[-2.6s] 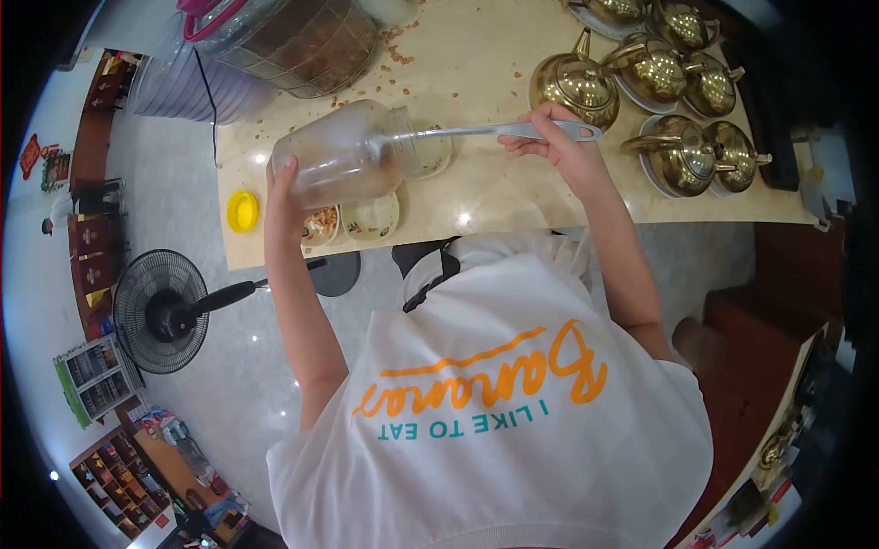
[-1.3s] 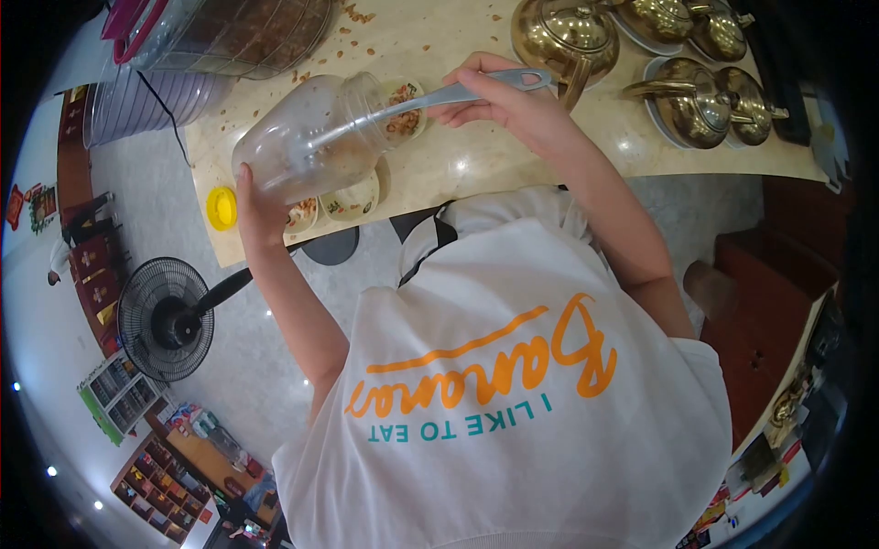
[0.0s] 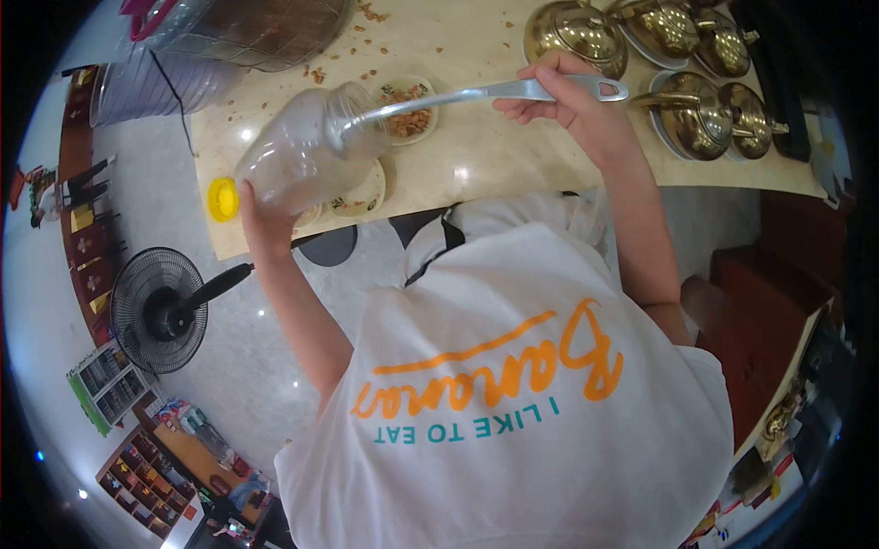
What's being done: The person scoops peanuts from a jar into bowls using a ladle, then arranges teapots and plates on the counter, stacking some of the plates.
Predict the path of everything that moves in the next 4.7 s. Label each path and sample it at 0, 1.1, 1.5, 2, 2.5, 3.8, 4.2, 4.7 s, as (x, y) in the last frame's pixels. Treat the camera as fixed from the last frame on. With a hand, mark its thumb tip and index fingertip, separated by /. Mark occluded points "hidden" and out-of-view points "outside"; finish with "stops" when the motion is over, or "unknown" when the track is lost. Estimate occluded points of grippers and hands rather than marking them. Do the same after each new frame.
clear plastic jar: (310, 151) (268, 246) (278, 236) (277, 232) (274, 226) (270, 229) (270, 232) (261, 238)
long metal ladle: (467, 95) (366, 157) (336, 186) (395, 145) (395, 140) (405, 140) (426, 124) (436, 134)
left hand: (239, 183)/(264, 162) (221, 305)/(222, 266) (234, 285)/(224, 260) (241, 266)/(215, 255) (233, 264)/(215, 249) (225, 274)/(219, 257) (230, 275)/(217, 261) (220, 285)/(215, 272)
right hand: (544, 67)/(523, 78) (393, 113)/(390, 135) (383, 131)/(376, 147) (442, 98)/(432, 115) (454, 93)/(443, 110) (461, 92)/(452, 110) (491, 83)/(480, 95) (487, 99)/(481, 111)

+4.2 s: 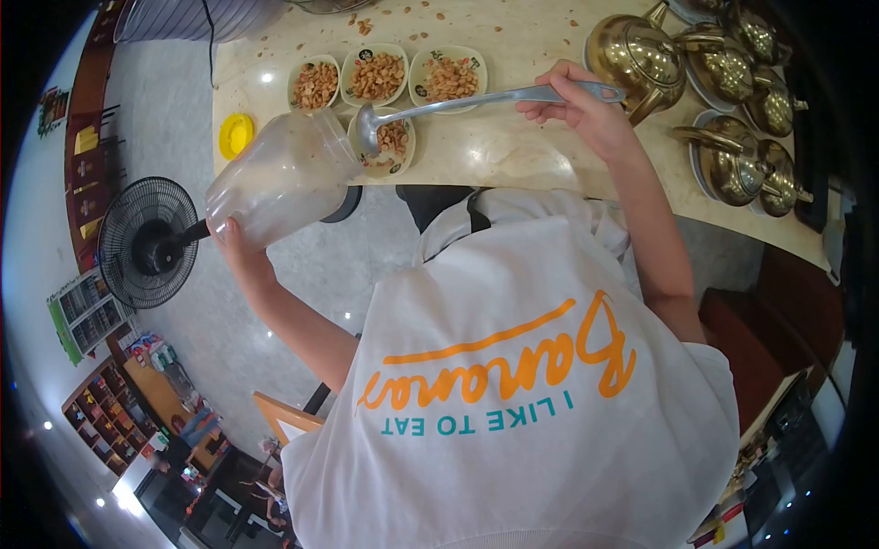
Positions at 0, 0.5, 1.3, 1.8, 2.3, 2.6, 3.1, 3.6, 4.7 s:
clear plastic jar: (283, 177) (272, 182) (213, 215) (213, 222) (259, 192) (290, 184) (275, 179) (251, 162) (232, 130)
long metal ladle: (481, 99) (489, 112) (513, 71) (551, 97) (390, 42) (198, 148) (125, 215) (88, 194) (88, 194)
left hand: (233, 217)/(220, 199) (220, 226)/(215, 210) (192, 278)/(198, 248) (197, 286)/(205, 255) (207, 259)/(228, 220) (220, 252)/(250, 208) (210, 236)/(234, 195) (189, 210)/(210, 174) (197, 162)/(188, 143)
right hand: (558, 76)/(542, 85) (550, 90)/(539, 101) (622, 78)/(599, 78) (641, 101)/(623, 101) (635, 57)/(600, 66) (387, 15)/(379, 52) (175, 155)/(177, 140) (179, 181)/(176, 112) (204, 168)/(189, 88)

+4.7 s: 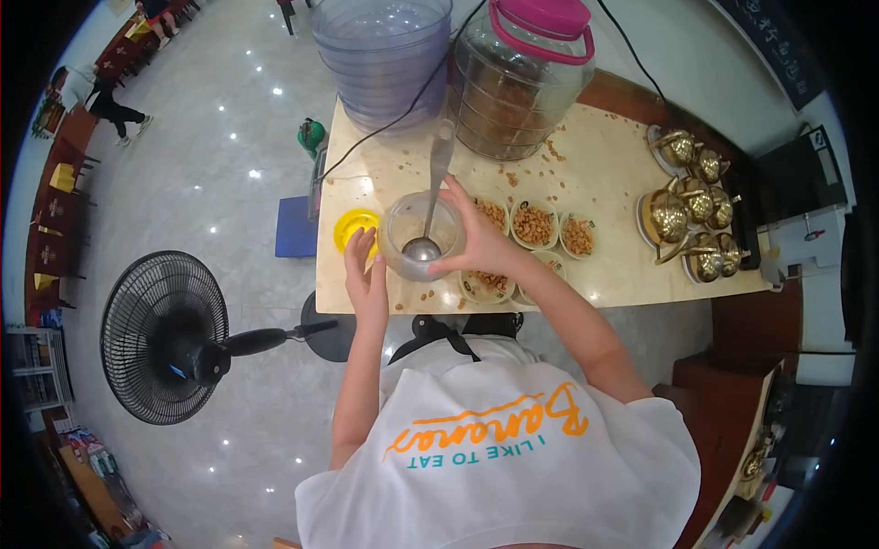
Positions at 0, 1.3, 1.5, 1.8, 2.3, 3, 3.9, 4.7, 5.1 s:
long metal ladle: (434, 196) (434, 196) (434, 196) (434, 196) (434, 196) (421, 226) (257, 270) (294, 289) (301, 274)
small pale green bowl: (489, 214) (490, 194) (507, 186) (480, 213) (455, 222) (538, 243) (546, 251) stops
left hand: (385, 256)/(363, 229) (357, 288)/(339, 273) (363, 292)/(350, 275) (369, 296)/(363, 286) (355, 316)/(350, 308) (433, 182)/(425, 155) (201, 260)/(184, 249) (261, 300)/(252, 298) (267, 294)/(263, 291)
right hand: (437, 266)/(449, 171) (506, 173)/(511, 180) (530, 163)/(538, 173) (510, 181)/(525, 193) (485, 182)/(507, 196) (574, 222)/(581, 237) (580, 235)/(583, 253) (580, 234)/(579, 252) (579, 238)/(575, 254)

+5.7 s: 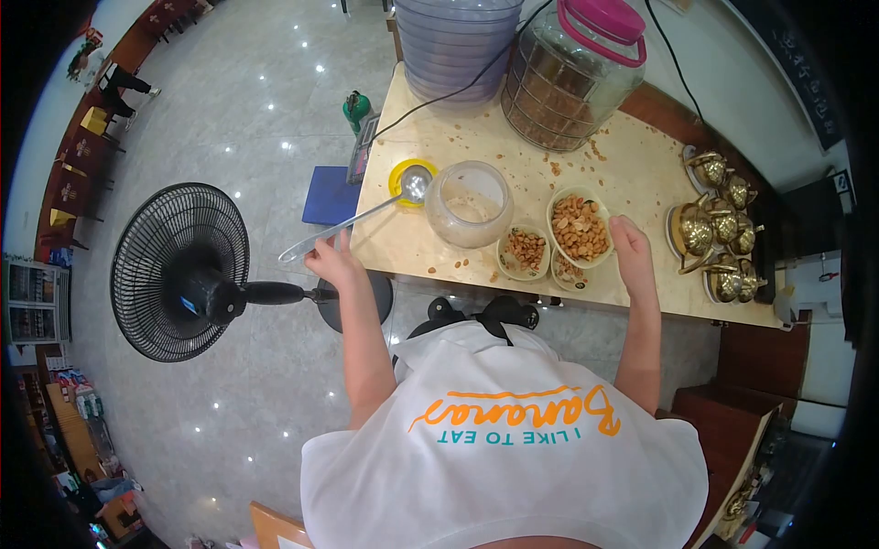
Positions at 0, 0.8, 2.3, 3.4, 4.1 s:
long metal ladle: (357, 217) (402, 203) (399, 222) (412, 200) (413, 192)
small pale green bowl: (580, 228) (574, 224) (492, 162) (488, 164) (484, 165)
yellow jar lid: (413, 181) (419, 168) (427, 162) (437, 143) (446, 136)
left hand: (320, 236)/(314, 239) (380, 237)/(387, 231) (382, 242)/(398, 235) (394, 213)/(415, 200) (393, 203)/(421, 193)
right hand: (613, 221)/(607, 236) (610, 219)/(603, 233) (530, 150)/(535, 166) (525, 154)/(527, 164) (517, 155)/(525, 163)

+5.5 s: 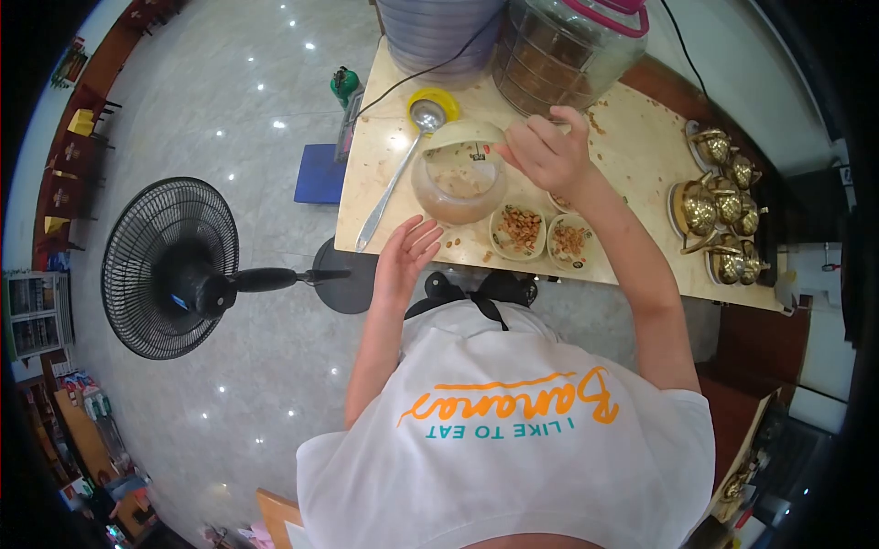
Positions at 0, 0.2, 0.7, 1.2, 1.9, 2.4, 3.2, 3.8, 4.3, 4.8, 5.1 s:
small pale green bowl: (464, 141) (513, 114) (520, 171) (525, 159) (525, 159) (525, 159) hidden hidden hidden hidden hidden
small pale green bowl: (518, 231) (518, 231) (518, 231) (518, 231) (527, 228) (546, 197) (488, 142) (504, 140) (523, 162) stops
small pale green bowl: (560, 199) (560, 199) (560, 199) (560, 199) (560, 199) (560, 199) (560, 199) (560, 199) (560, 199) (560, 199) (603, 174)
left hand: (400, 228)/(419, 217) (402, 232)/(421, 221) (399, 238)/(418, 229) (458, 248)/(461, 238) (500, 238)/(501, 222) (470, 233)/(477, 209) (469, 206)/(412, 139) (469, 205)/(405, 142) stops
right hand: (502, 139)/(517, 137) (547, 114)/(557, 115) (531, 149)/(536, 153) (565, 174)/(565, 170) (565, 246)/(559, 245) (586, 204)/(552, 206) (507, 155)/(517, 151) (516, 174)/(529, 150) (534, 170)/(525, 187) (584, 179)/(583, 180) (588, 176)/(588, 174)

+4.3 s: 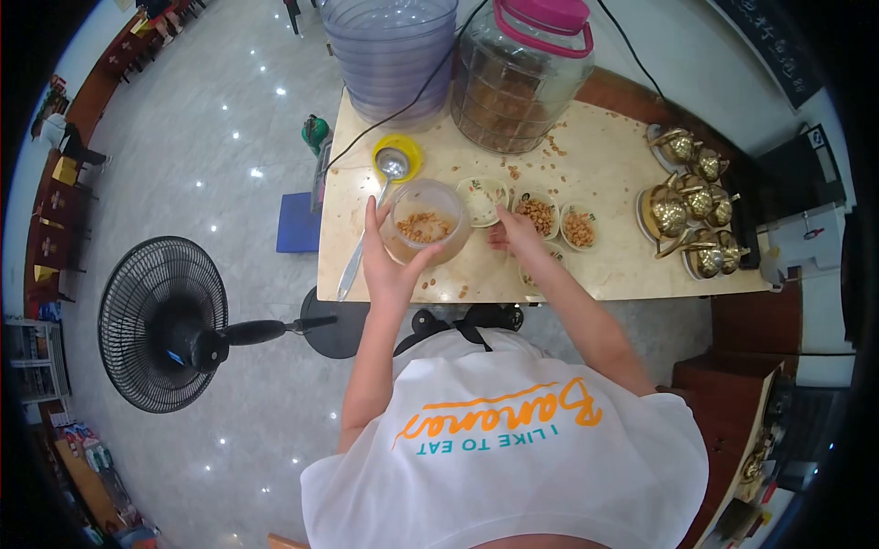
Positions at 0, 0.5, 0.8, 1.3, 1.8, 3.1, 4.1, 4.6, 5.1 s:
small pale green bowl: (536, 215) (536, 215) (540, 212) (520, 177) (432, 172) (482, 194) (487, 200) hidden hidden
small pale green bowl: (536, 269) (536, 269) (536, 269) (536, 269) (536, 269) (536, 269) (542, 268) (487, 182) (414, 205)
right hand: (498, 203)/(492, 220) (548, 204)/(548, 205) (552, 200)/(553, 197) (538, 162)/(539, 165) (472, 152)/(468, 156) (506, 190)/(510, 185) (559, 277)/(556, 271) (520, 199)/(517, 174) (465, 207)/(441, 187)

